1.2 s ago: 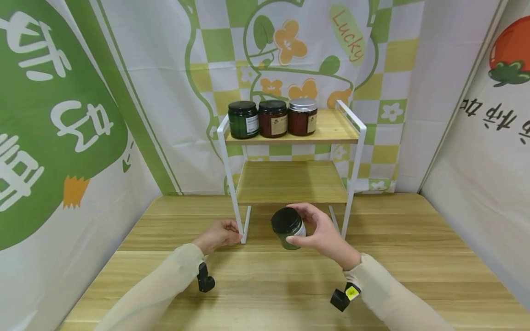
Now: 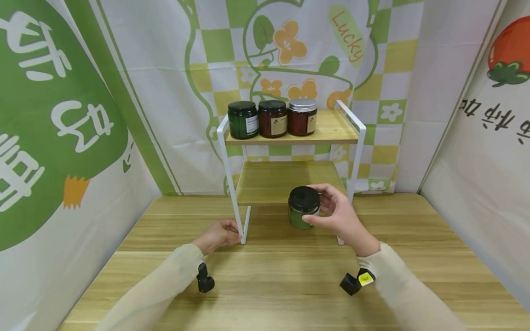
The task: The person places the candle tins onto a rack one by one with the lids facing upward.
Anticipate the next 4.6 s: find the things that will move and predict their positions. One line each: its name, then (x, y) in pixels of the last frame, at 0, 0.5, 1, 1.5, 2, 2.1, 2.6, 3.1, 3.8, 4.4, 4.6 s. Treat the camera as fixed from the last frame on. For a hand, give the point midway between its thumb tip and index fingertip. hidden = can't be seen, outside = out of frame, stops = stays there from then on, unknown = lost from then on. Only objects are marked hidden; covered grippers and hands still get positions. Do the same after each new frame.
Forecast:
green candle jar with black lid: (304, 208) (319, 172) (335, 128) (339, 105) (341, 100) (340, 100) (338, 102) (338, 105) (335, 110) (333, 114) (333, 115)
right hand: (297, 202) (313, 167) (330, 123) (333, 101) (332, 95) (333, 95) (330, 97) (330, 100) (327, 104) (324, 107) (322, 108)

